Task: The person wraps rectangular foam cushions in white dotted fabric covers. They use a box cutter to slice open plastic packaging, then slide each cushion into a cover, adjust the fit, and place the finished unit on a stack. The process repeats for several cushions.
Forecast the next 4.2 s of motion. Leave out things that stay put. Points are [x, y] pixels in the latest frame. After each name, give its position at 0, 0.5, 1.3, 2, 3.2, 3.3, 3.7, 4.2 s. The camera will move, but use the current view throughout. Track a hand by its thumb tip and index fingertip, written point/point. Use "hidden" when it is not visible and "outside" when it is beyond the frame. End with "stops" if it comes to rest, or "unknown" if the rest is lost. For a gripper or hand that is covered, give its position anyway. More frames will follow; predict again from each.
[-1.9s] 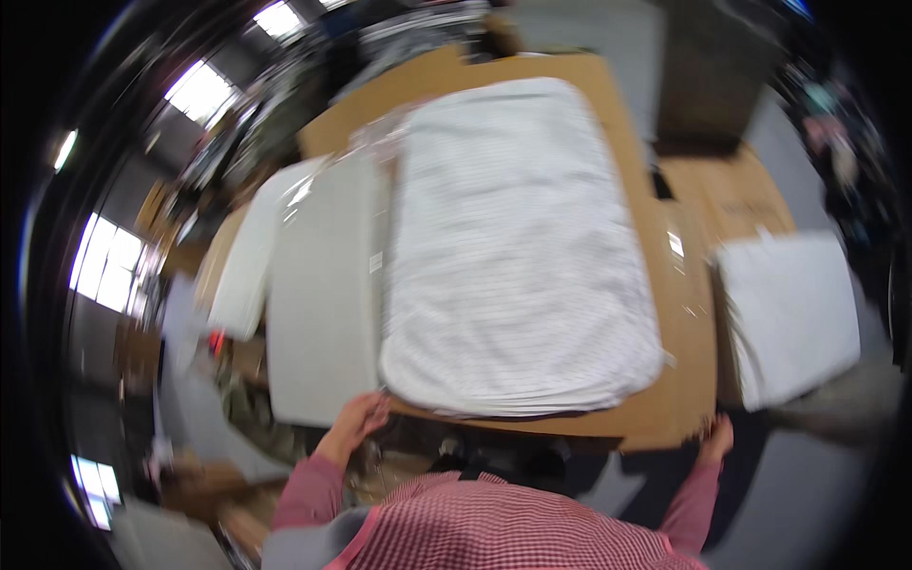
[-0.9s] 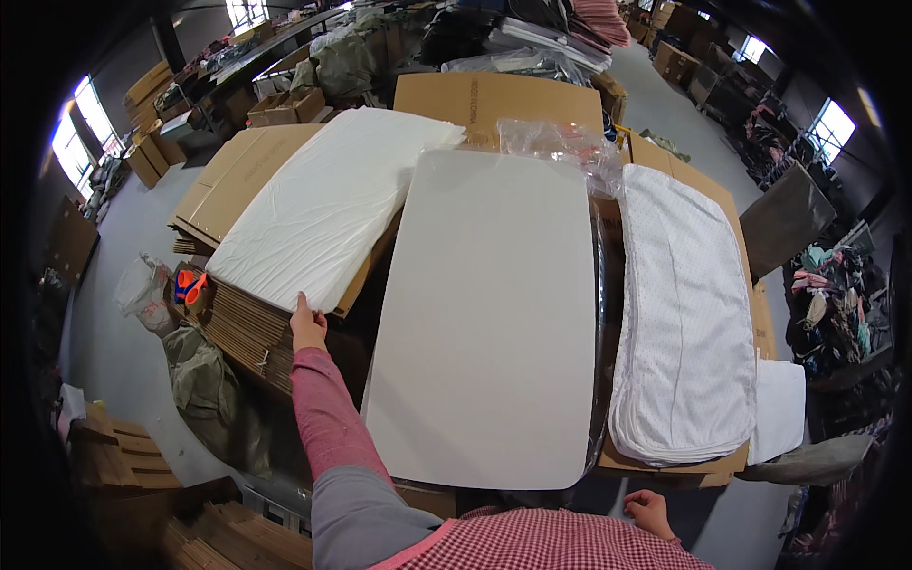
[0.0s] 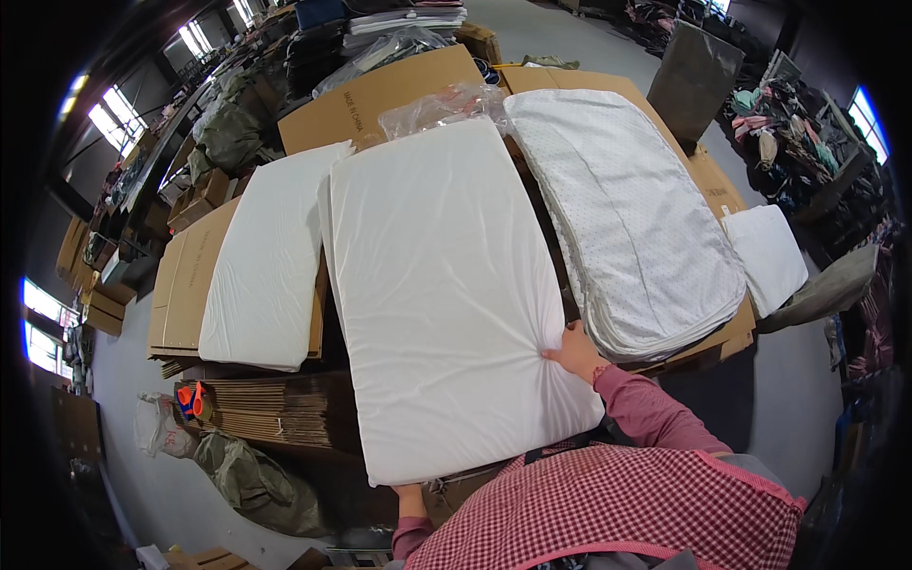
white rectangular foam cushion: [446, 299] [448, 306] [652, 183] [727, 333] [661, 388] [645, 387] [664, 366] [707, 348]
white dotted fabric cover: [627, 221] [627, 221] [627, 221] [627, 221] [665, 194] [669, 199] [643, 207] [661, 252]
left hand: [401, 432]/[403, 419] [342, 463]/[355, 445] [599, 302]/[614, 284] [684, 393]/[687, 379] [663, 175]/[644, 190] [671, 180]/[646, 197] [577, 277]/[581, 275] [729, 335]/[740, 304]
right hand: [543, 355]/[567, 336] [548, 345]/[573, 330] [817, 170]/[805, 144] [815, 286]/[808, 298] [736, 323]/[732, 337] [720, 317]/[715, 333] [742, 305]/[732, 315] [764, 282]/[762, 295]

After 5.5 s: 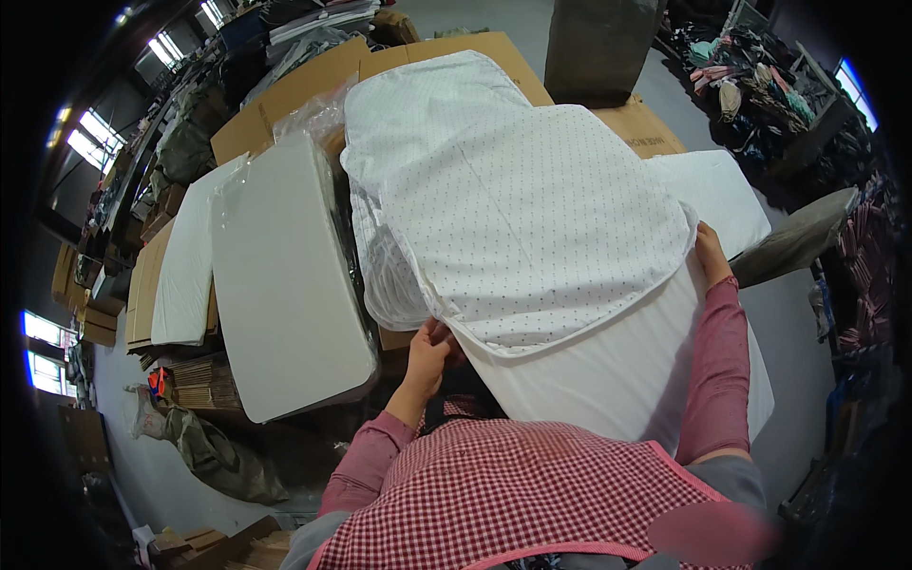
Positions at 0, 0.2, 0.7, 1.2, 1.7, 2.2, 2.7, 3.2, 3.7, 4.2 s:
white rectangular foam cushion: [598, 335] [607, 341] [577, 218] [480, 123] [401, 214] [424, 291] [420, 285] [401, 282] [388, 284] [402, 280]
white dotted fabric cover: [534, 228] [537, 235] [518, 82] outside [381, 157] [422, 261] [422, 270] [406, 273] [391, 274] [401, 255]
left hand: [458, 335]/[454, 317] [480, 382]/[486, 375] [445, 274]/[450, 263] [272, 123]/[288, 118] [288, 320]/[301, 316] [313, 419]/[319, 403] [317, 418]/[320, 397] [324, 418]/[325, 399] [338, 411]/[336, 393] [344, 429]/[339, 396]
right hand: [688, 228]/[680, 221] [684, 222]/[677, 217] [708, 76]/[699, 60] outside [616, 182]/[614, 173] [599, 313]/[588, 298] [583, 306]/[583, 299] [624, 381]/[625, 390] [594, 382]/[602, 347] [580, 365]/[582, 347]

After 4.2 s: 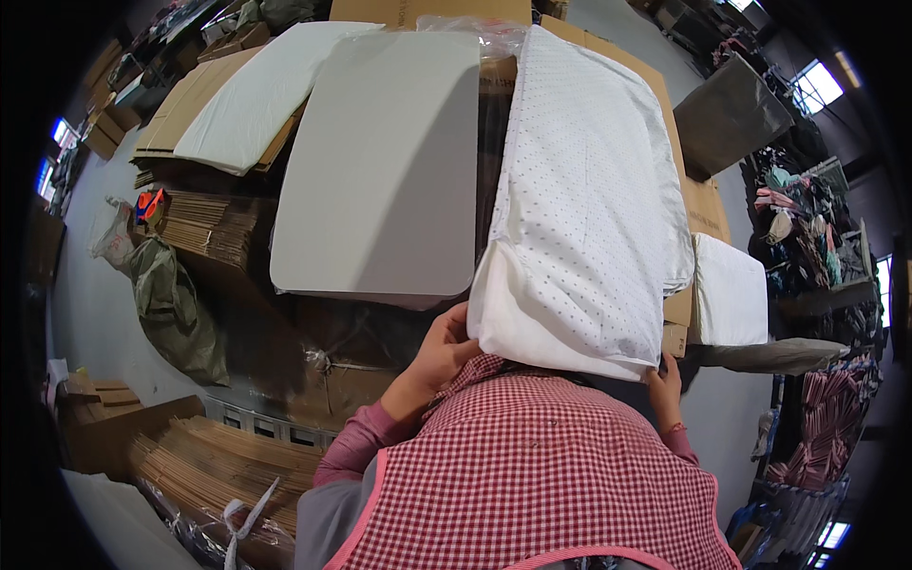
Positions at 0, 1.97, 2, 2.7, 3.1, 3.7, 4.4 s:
white rectangular foam cushion: [577, 228] [550, 163] [554, 168] [555, 199] [523, 185] [538, 158] [453, 134]
white dotted fabric cover: [581, 207] [549, 143] [552, 147] [712, 158] [798, 214] [793, 233] [582, 54]
left hand: [490, 341]/[495, 304] [235, 385]/[239, 368] [236, 378]/[244, 368] [297, 289]/[312, 299] [348, 302]/[368, 318] [535, 260]/[507, 261] [442, 218]/[469, 204]
right hand: [649, 366]/[653, 353] [714, 186]/[693, 164] [724, 183]/[705, 161] [862, 197]/[858, 196] [824, 185]/[822, 185] [789, 164]/[788, 161] outside

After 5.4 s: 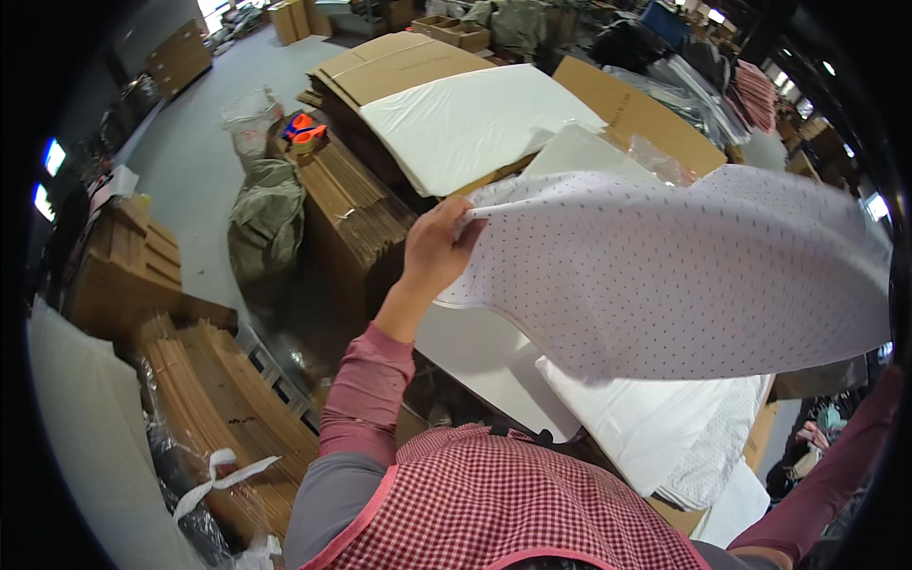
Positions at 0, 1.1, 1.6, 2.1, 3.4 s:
white dotted fabric cover: [670, 271] [572, 257] [567, 296] [559, 295] [539, 271]
left hand: [482, 231]/[473, 220] [478, 285]/[475, 282] [481, 258]/[488, 265] [428, 255]/[426, 252] [313, 152]/[313, 152]
right hand: [881, 335]/[886, 325] [511, 305]/[505, 298] [516, 401]/[512, 391] [473, 385]/[475, 374] [473, 320]/[502, 300]

